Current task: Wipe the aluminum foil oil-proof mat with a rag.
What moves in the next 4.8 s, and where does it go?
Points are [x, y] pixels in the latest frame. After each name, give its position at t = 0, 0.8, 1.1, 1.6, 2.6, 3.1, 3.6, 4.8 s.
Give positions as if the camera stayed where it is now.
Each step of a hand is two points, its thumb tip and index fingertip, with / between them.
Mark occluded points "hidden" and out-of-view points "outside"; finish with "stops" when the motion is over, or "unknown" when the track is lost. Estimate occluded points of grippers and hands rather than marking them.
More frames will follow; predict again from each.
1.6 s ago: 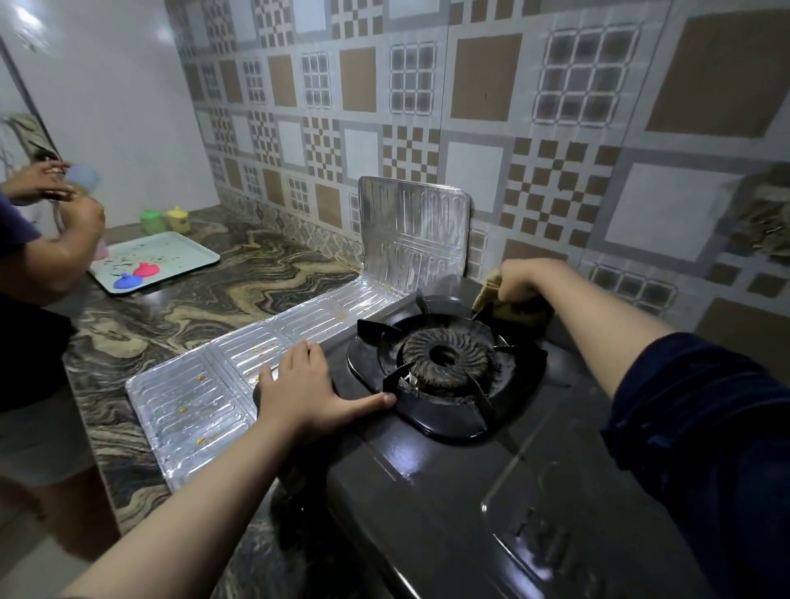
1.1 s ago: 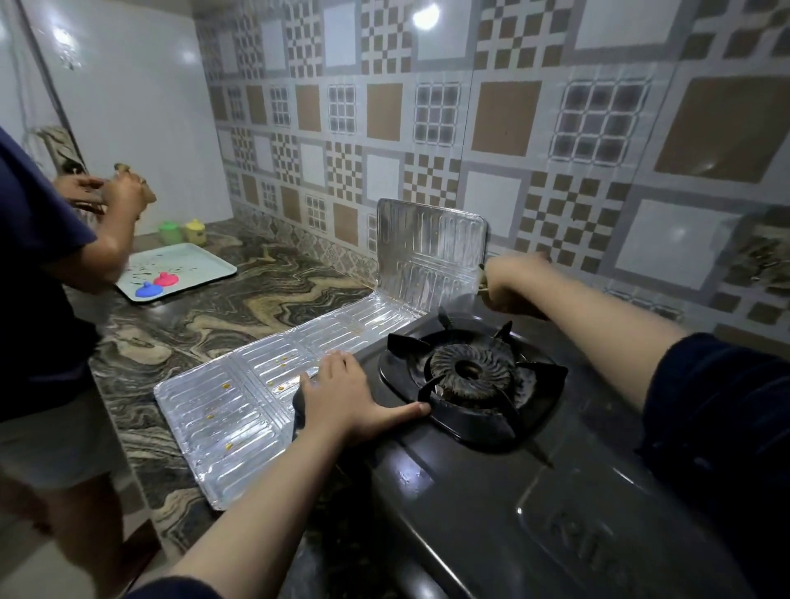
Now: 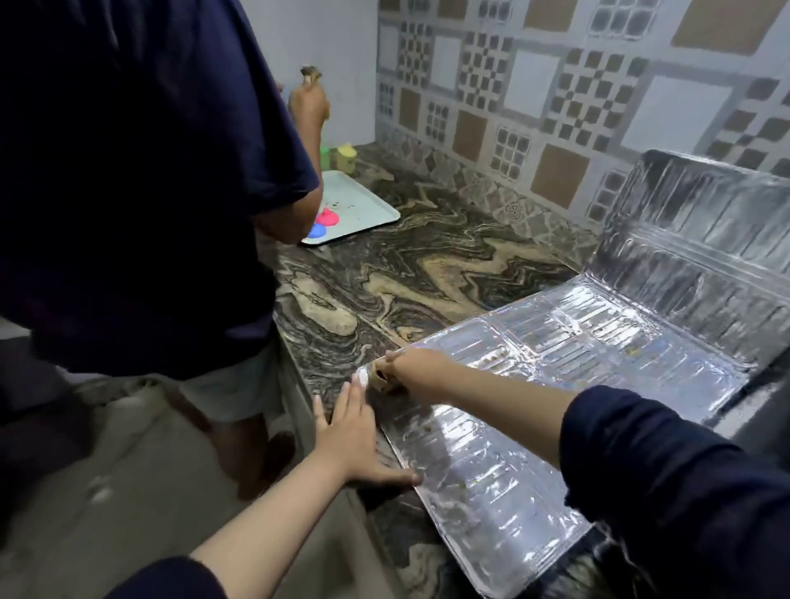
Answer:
brown rag: [384, 377] [455, 502] [497, 567] [470, 405] [455, 459] [523, 531] [461, 353] [514, 506]
aluminum foil mat: [580, 352] [565, 363] [578, 372] [593, 380] [543, 363] [543, 364] [549, 378] [520, 380]
left hand: [424, 478]/[363, 386] [425, 478]/[362, 380] [424, 479]/[361, 379] [449, 488]/[408, 381] [400, 503]/[357, 390] [401, 507]/[356, 391] [476, 472]/[413, 373] [451, 484]/[386, 381]
right hand: [410, 389]/[387, 370] [500, 492]/[451, 486] [546, 544]/[521, 553] [496, 398]/[487, 408] [492, 449]/[461, 443] [550, 506]/[538, 517] [491, 350]/[471, 358] [550, 485]/[541, 493]

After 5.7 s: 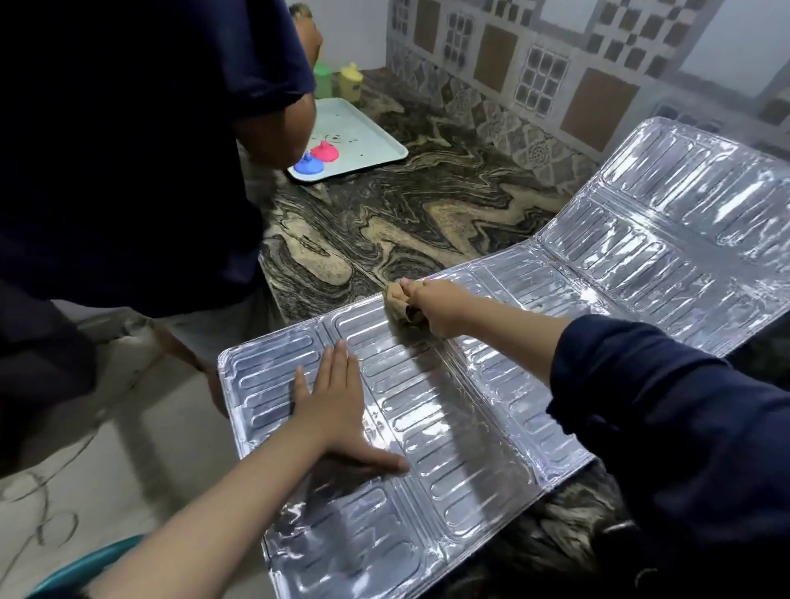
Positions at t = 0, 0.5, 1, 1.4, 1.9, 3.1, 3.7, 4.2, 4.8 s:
brown rag: [401, 306] [406, 311] [499, 430] [547, 451] [406, 292] [477, 408] [554, 410] [418, 304] [417, 302]
aluminum foil mat: [512, 352] [507, 353] [499, 343] [487, 343] [485, 375] [462, 363] [459, 364] [448, 388] [439, 391]
left hand: [408, 469]/[351, 349] [452, 452]/[387, 338] [455, 452]/[384, 337] [447, 462]/[377, 343] [412, 481]/[357, 354] [458, 438]/[381, 334] [458, 443]/[381, 337] [434, 472]/[362, 354] [460, 443]/[395, 330]
right hand: [434, 319]/[406, 277] [440, 322]/[409, 284] [552, 429]/[539, 437] [573, 440]/[563, 452] [436, 301]/[400, 279] [525, 410]/[484, 400] [602, 411]/[589, 426] [450, 323]/[424, 277] [454, 322]/[424, 277]

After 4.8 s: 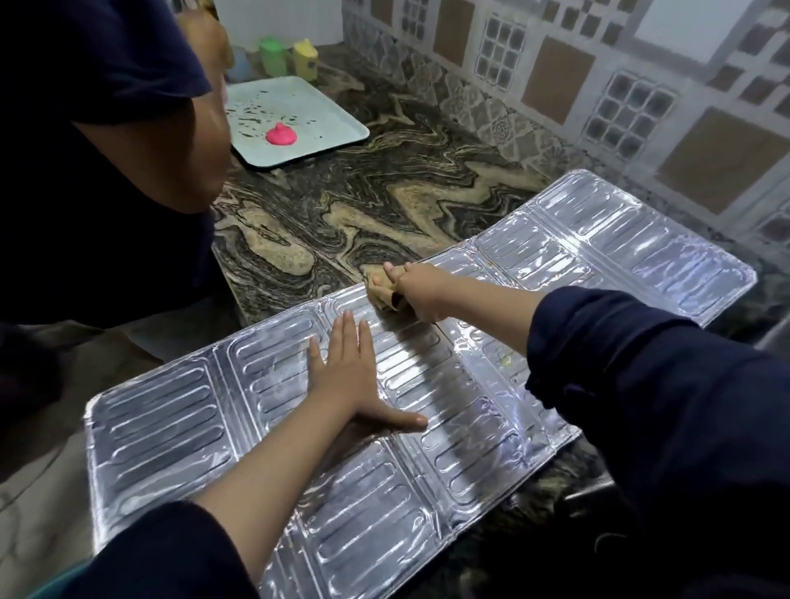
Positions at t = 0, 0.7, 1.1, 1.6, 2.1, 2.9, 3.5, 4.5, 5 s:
brown rag: [383, 288] [493, 421] [540, 448] [405, 278] [430, 328] [537, 451] [440, 259] [421, 299] [472, 362]
aluminum foil mat: [407, 377] [407, 372] [401, 379] [394, 385] [396, 387] [391, 388] [396, 391] [395, 382] [373, 390]
left hand: [429, 427]/[361, 319] [430, 428]/[358, 318] [426, 434]/[357, 321] [405, 449]/[345, 330] [411, 447]/[345, 328] [415, 447]/[345, 330] [433, 420]/[374, 310] [442, 413]/[388, 308] [442, 412]/[389, 310]
right hand: [421, 306]/[389, 262] [539, 417]/[504, 429] [575, 440]/[555, 448] [434, 284]/[400, 262] [465, 344]/[431, 310] [576, 427]/[554, 446] [453, 277]/[445, 254] [457, 311]/[413, 276] [509, 376]/[474, 359]

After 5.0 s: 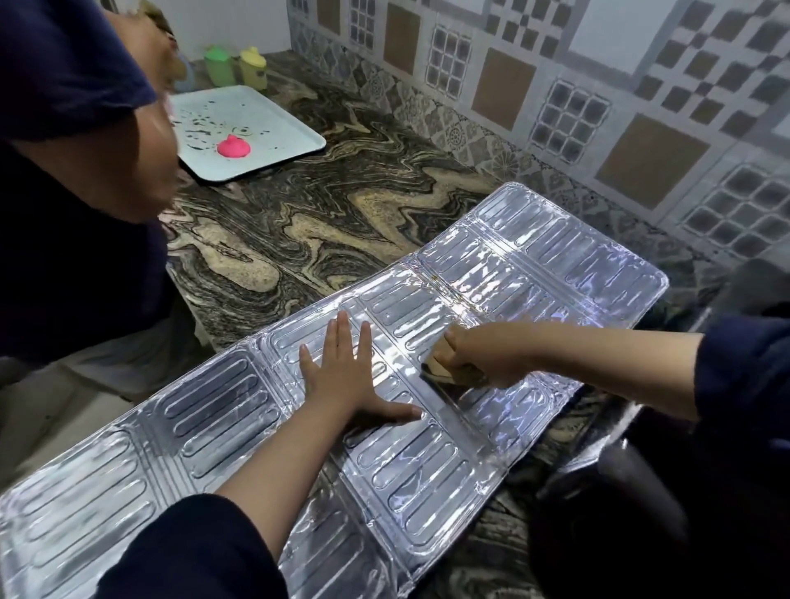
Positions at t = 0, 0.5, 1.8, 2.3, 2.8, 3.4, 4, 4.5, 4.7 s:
brown rag: [447, 364] [518, 434] [398, 297] [470, 372] [517, 434] [398, 292] [446, 350] [515, 390] [465, 334]
aluminum foil mat: [352, 401] [347, 404] [350, 413] [338, 416] [334, 418] [341, 415] [326, 412] [318, 417] [298, 426]
left hand: [421, 416]/[362, 320] [424, 420]/[365, 321] [446, 391]/[387, 317] [448, 393]/[386, 315] [447, 394]/[387, 316] [448, 391]/[387, 316] [446, 392]/[384, 316] [433, 401]/[373, 323] [405, 417]/[348, 332]
right hand: [483, 375]/[448, 361] [547, 408]/[535, 412] [433, 313]/[405, 297] [514, 377]/[488, 381] [525, 418]/[519, 419] [420, 296]/[411, 289] [465, 354]/[470, 349] [528, 393]/[520, 390] [491, 312]/[480, 333]

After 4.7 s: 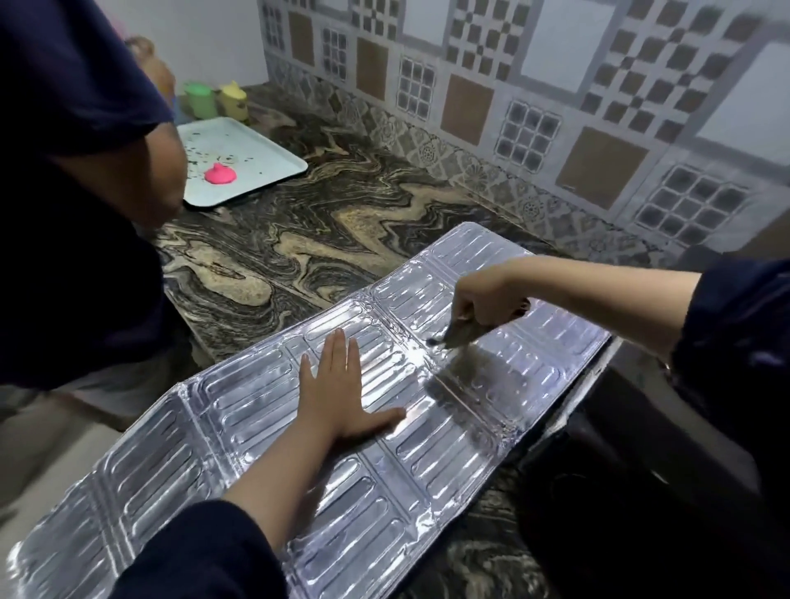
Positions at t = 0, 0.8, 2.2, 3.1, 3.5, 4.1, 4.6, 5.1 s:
brown rag: [463, 331] [385, 328] [471, 269] [450, 348] [524, 416] [461, 293] [410, 298] [431, 317]
aluminum foil mat: [309, 426] [299, 447] [296, 446] [287, 443] [285, 455] [250, 463] [242, 467] [235, 460]
left hand: [410, 412]/[352, 335] [421, 387]/[347, 320] [425, 384]/[350, 318] [424, 383]/[371, 315] [425, 386]/[372, 315] [387, 391]/[339, 318] [401, 383]/[347, 306] [420, 391]/[370, 313]
right hand: [486, 309]/[477, 329] [427, 359]/[379, 312] [490, 267]/[470, 249] [485, 355]/[444, 334] [564, 421]/[547, 419] [491, 290]/[464, 298] [437, 309]/[410, 288] [459, 330]/[438, 320]

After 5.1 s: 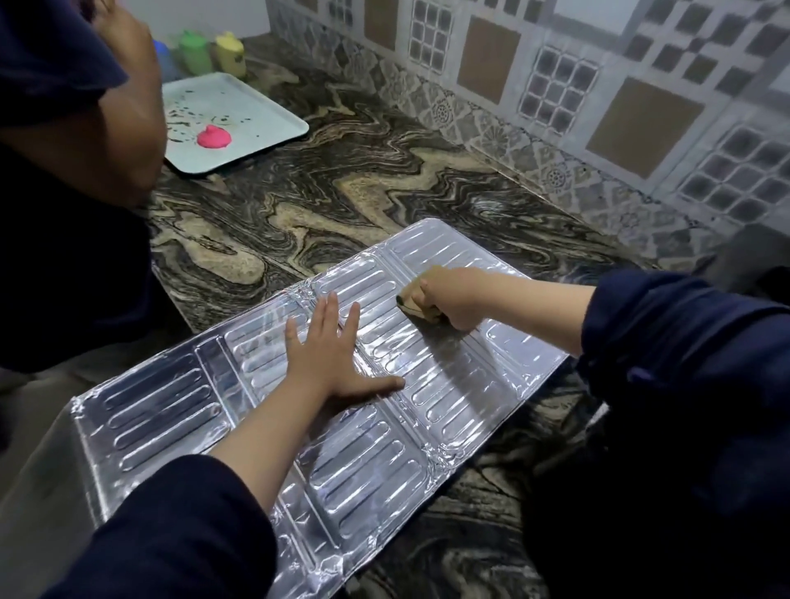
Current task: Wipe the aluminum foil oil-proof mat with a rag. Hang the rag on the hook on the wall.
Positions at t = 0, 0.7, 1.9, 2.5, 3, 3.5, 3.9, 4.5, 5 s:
brown rag: [420, 301] [527, 400] [568, 268] [642, 221] outside outside outside outside outside
aluminum foil mat: [210, 455] [216, 445] [391, 336] [441, 370] stops
left hand: [405, 382]/[355, 298] [408, 384]/[359, 298] [512, 269]/[460, 235] [636, 177]/[620, 194] outside unknown
right hand: [449, 315]/[428, 304] [550, 380]/[541, 391] [578, 267]/[560, 267] [647, 215]/[621, 189] outside unknown

